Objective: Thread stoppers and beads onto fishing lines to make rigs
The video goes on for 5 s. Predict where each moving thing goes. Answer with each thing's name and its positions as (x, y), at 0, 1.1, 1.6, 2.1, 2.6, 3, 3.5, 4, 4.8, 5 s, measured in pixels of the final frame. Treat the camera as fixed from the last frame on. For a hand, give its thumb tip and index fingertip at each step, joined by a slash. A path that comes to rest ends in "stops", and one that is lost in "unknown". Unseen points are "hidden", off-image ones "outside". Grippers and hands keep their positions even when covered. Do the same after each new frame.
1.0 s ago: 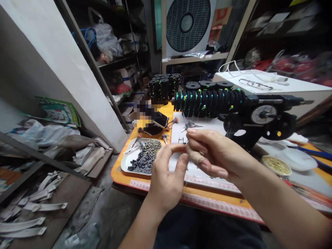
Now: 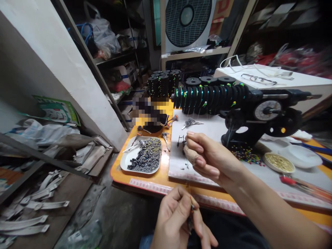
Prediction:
fishing line with beads and stoppers: (190, 201) (167, 191) stops
fishing line with beads and stoppers: hidden hidden (186, 142) (200, 179) (199, 221) (198, 231) (194, 175) (190, 171) (190, 208) (192, 211)
left hand: (185, 193)/(196, 207) (158, 191)/(151, 175) (166, 177)/(170, 166) (198, 180)/(212, 207) (190, 206)/(212, 239) (189, 215)/outside (182, 174)/(195, 164) (191, 172)/(204, 189) (190, 209)/(205, 226) (188, 212)/(204, 233)
right hand: (184, 132)/(199, 151) (181, 124)/(179, 125) (180, 121)/(183, 136) (198, 133)/(211, 156) (197, 137)/(210, 159) (194, 138)/(209, 159) (194, 141)/(186, 152) (191, 137)/(205, 157) (189, 135)/(205, 153) (189, 136)/(203, 153)

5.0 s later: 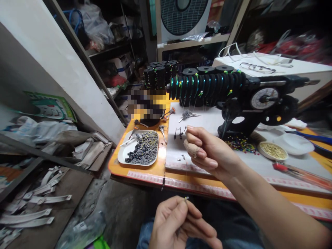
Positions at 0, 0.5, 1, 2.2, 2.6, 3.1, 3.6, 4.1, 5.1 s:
fishing line with beads and stoppers: (186, 199) (185, 199) (187, 200) (183, 194) (184, 181) (185, 187) (180, 184) (186, 149) (193, 199)
left hand: (183, 199)/(198, 217) (182, 203)/(198, 224) (182, 205)/(200, 217) (177, 194)/(183, 209) (179, 189)/(190, 193) (180, 187)/(185, 200) (173, 179)/(187, 183) (183, 156)/(185, 147) (187, 184)/(198, 202)
right hand: (184, 127)/(198, 143) (184, 127)/(198, 144) (186, 126)/(202, 143) (187, 124)/(203, 141) (192, 122)/(210, 139) (191, 122)/(208, 139) (193, 122)/(211, 139) (183, 121)/(203, 142) (186, 121)/(203, 138)

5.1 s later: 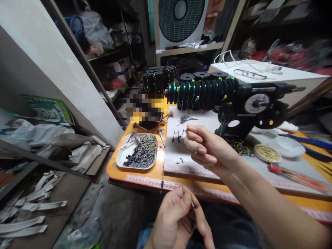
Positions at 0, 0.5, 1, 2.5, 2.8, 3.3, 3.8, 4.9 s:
fishing line with beads and stoppers: (191, 202) (189, 201) (186, 201) (168, 184) stops
fishing line with beads and stoppers: (173, 140) (173, 140) (173, 140) (173, 140) (179, 140) (193, 168) (193, 202) (190, 151)
left hand: (186, 187)/(196, 205) (181, 192)/(195, 213) (179, 197)/(191, 214) unknown
right hand: (184, 125)/(200, 142) (185, 125)/(202, 141) (184, 125)/(200, 142) (176, 118)/(175, 112) (175, 120)/(173, 127) (190, 129)/(200, 152) (189, 132)/(201, 152) (187, 137)/(174, 142)

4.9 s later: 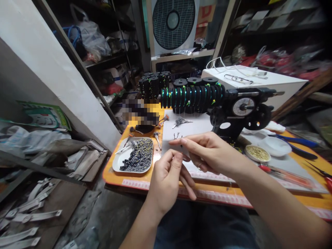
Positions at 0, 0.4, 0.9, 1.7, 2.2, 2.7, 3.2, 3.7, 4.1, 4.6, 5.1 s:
fishing line with beads and stoppers: (182, 154) (182, 178) (179, 196) (177, 196) (180, 197) (180, 199) (181, 199) (179, 197) (177, 189) (181, 168) (178, 164)
left hand: (181, 152)/(189, 164) (183, 169)/(189, 183) (176, 180)/(190, 192) (174, 192)/(183, 207) (177, 193)/(186, 210) (177, 196)/(189, 210) (176, 195)/(189, 207) (172, 193)/(188, 202) (172, 195)/(177, 193) (177, 151)/(183, 158) (180, 155)/(185, 162)
right hand: (179, 140)/(168, 145) (180, 126)/(196, 143) (180, 126)/(189, 143) (174, 193)/(177, 197) (178, 184)/(177, 192) (178, 195)/(179, 197) (178, 188)/(179, 194) (177, 181)/(179, 190) (178, 180)/(179, 187) (190, 142)/(181, 144) (172, 124)/(164, 132)

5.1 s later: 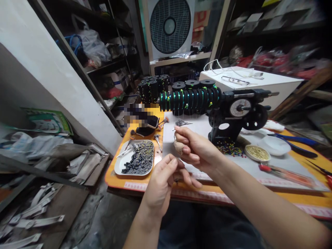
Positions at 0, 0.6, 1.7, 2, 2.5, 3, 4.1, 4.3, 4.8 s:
fishing line with beads and stoppers: (178, 166) (183, 192) (174, 185) (172, 184) stops
fishing line with beads and stoppers: hidden hidden (189, 165) (192, 175) (190, 207) (192, 210) (186, 167) (187, 177) (187, 207)
left hand: (180, 157)/(185, 163) (185, 175)/(190, 186) (186, 166)/(186, 155) (187, 179)/(199, 203) (181, 195)/(197, 218) (183, 198)/(201, 225) (187, 163)/(197, 183) (187, 173)/(199, 194) (180, 188)/(198, 210)
right hand: (171, 127)/(164, 135) (170, 127)/(164, 136) (185, 131)/(189, 150) (186, 137)/(196, 156) (187, 139)/(196, 156) (186, 139)/(195, 156) (181, 134)/(196, 152) (181, 133)/(197, 150) (181, 135)/(196, 153)

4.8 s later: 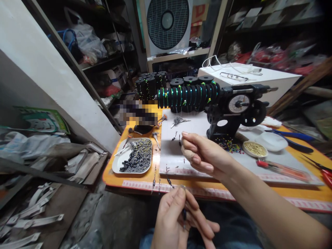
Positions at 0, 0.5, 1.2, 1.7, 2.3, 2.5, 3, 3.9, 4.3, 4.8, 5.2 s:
fishing line with beads and stoppers: (185, 204) (185, 196) (185, 196) (181, 166) (187, 177) (189, 202) (192, 206) (189, 200) (190, 204) (170, 193) hidden
fishing line with beads and stoppers: (174, 138) (174, 138) (174, 138) (174, 138) (174, 138) (174, 138) (174, 138) (174, 138) (174, 138) (174, 138) (187, 157)
left hand: (179, 185)/(196, 207) (176, 192)/(192, 212) (184, 198)/(199, 219) (187, 164)/(183, 147) (188, 164)/(194, 182) (186, 177)/(197, 190) (185, 185)/(200, 199) (184, 199)/(193, 210) (186, 202)/(195, 215) (176, 198)/(170, 178) (178, 179)/(177, 159)
right hand: (179, 132)/(194, 150) (180, 133)/(193, 151) (182, 132)/(194, 151) (179, 134)/(173, 150) (180, 127)/(192, 144) (180, 128)/(192, 143) (180, 129)/(190, 145) (180, 129)/(190, 145) (181, 127)/(189, 144) (178, 123)/(174, 118) (184, 128)/(188, 145)

